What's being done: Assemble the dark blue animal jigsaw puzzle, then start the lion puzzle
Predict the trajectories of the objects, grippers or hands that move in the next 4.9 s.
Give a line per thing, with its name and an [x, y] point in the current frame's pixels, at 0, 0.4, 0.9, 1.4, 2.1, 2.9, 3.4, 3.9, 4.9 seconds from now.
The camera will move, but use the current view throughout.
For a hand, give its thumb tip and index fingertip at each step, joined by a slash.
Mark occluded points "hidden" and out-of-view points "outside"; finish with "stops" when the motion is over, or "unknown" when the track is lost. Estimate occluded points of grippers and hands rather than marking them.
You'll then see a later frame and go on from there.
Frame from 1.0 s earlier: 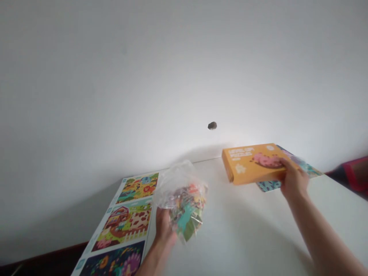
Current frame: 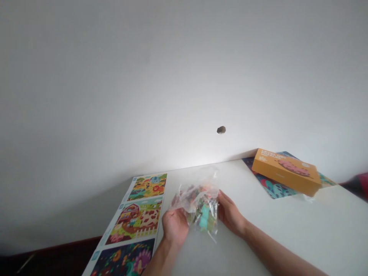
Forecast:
clear plastic bag: [197, 203] [211, 204] [211, 208] [208, 218] [207, 223] [208, 226] [209, 226] [209, 226] [222, 206]
bunch of colourful puzzle pieces: [202, 212] [219, 212] [220, 214] [219, 216] [220, 222] [218, 230] [218, 233] [217, 234] [201, 216]
left hand: [180, 196]/[185, 187] [191, 194]/[194, 189] [204, 213]/[201, 207] [201, 201]/[204, 198] [211, 221]/[205, 201] [220, 247]/[219, 222] [223, 243]/[224, 221] [222, 244]/[223, 221] [206, 215]/[200, 199]
right hand: [217, 191]/[207, 189] [224, 186]/[221, 189] [224, 188]/[223, 191] [220, 192]/[220, 195] [223, 201]/[221, 205] [223, 200]/[221, 204] [222, 201]/[220, 205] [221, 201]/[220, 205] [242, 181]/[241, 181]

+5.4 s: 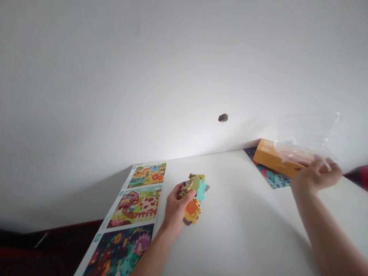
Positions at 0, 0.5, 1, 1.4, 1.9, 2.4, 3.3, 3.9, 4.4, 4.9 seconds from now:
bunch of colourful puzzle pieces: [194, 197] [194, 197] [203, 202] [204, 202] [205, 203] [203, 202] [204, 200] [208, 202] [208, 201] [208, 195]
green puzzle piece: hidden hidden hidden hidden hidden [217, 189] [229, 180] stops
left hand: [196, 190]/[191, 185] [197, 190]/[191, 185] [207, 205]/[201, 188] [212, 216]/[204, 186] [212, 216]/[206, 187] [210, 209]/[204, 186] [209, 208]/[202, 185] [213, 224]/[203, 187] [207, 213]/[205, 190] [205, 203]/[199, 189]

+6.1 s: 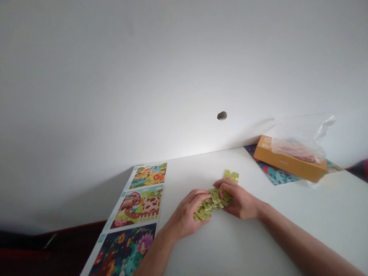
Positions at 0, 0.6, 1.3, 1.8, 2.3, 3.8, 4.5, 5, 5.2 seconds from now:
bunch of colourful puzzle pieces: [211, 202] [211, 198] [211, 197] [210, 192] [207, 187] [204, 180] stops
orange and yellow puzzle piece: hidden hidden hidden hidden hidden [178, 188] [180, 188] [193, 192] [210, 199]
left hand: [207, 219]/[211, 196] [208, 207]/[205, 190] [209, 209]/[209, 188] [197, 200]/[204, 184] [200, 198]/[200, 180] [182, 190]/[178, 178] [181, 189]/[179, 182] [199, 191]/[190, 184] [206, 197]/[204, 202]
right hand: [226, 207]/[224, 201] [220, 203]/[213, 190] [218, 196]/[214, 180] [222, 198]/[214, 179] [221, 196]/[211, 180] [219, 196]/[209, 185] [220, 190]/[215, 188] [213, 210]/[210, 201] [214, 199]/[214, 202]

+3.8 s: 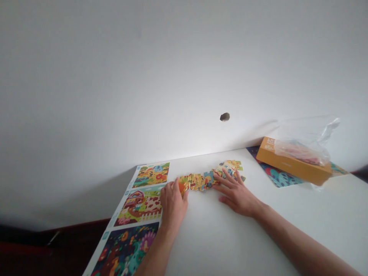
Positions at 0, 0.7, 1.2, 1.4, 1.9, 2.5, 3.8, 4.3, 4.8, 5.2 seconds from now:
orange and yellow puzzle piece: [181, 187] [182, 187] [195, 191] [211, 198] [219, 177] [212, 170] stops
left hand: [185, 190]/[181, 178] [184, 189]/[182, 182] [201, 191]/[192, 184] [208, 197]/[206, 202] [194, 191]/[193, 179] [203, 198]/[202, 179] [203, 201]/[204, 184] [202, 200]/[205, 183] [202, 201]/[207, 188] [204, 203]/[206, 189]
right hand: [221, 196]/[211, 185] [222, 191]/[217, 189] [215, 210]/[212, 201] [216, 200]/[216, 202] [227, 180]/[224, 173] [229, 182]/[220, 172] [229, 186]/[221, 178] [235, 176]/[231, 170] [227, 184]/[222, 176] [221, 193]/[219, 190]

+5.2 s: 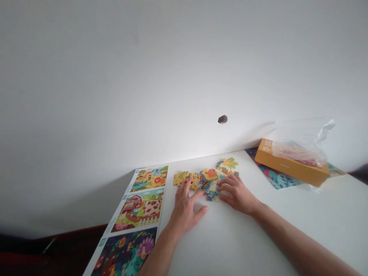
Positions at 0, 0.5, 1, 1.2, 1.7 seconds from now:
blue and orange puzzle piece: hidden [234, 177] [238, 169] stops
left hand: [203, 207]/[205, 192] [201, 200]/[203, 185] [196, 195]/[198, 184] [193, 193]/[192, 180] [194, 190]/[190, 179]
right hand: [221, 196]/[219, 193] [232, 179]/[233, 170] [244, 173]/[241, 168] [244, 171]/[244, 168] [251, 180]/[245, 168]

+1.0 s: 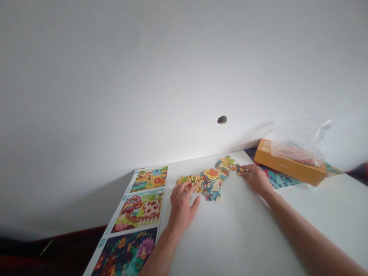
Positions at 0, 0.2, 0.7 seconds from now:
left hand: [195, 195]/[197, 184] [193, 193]/[192, 181] [193, 190]/[190, 180]
right hand: [243, 173]/[240, 168] [243, 171]/[243, 168] [250, 180]/[244, 168]

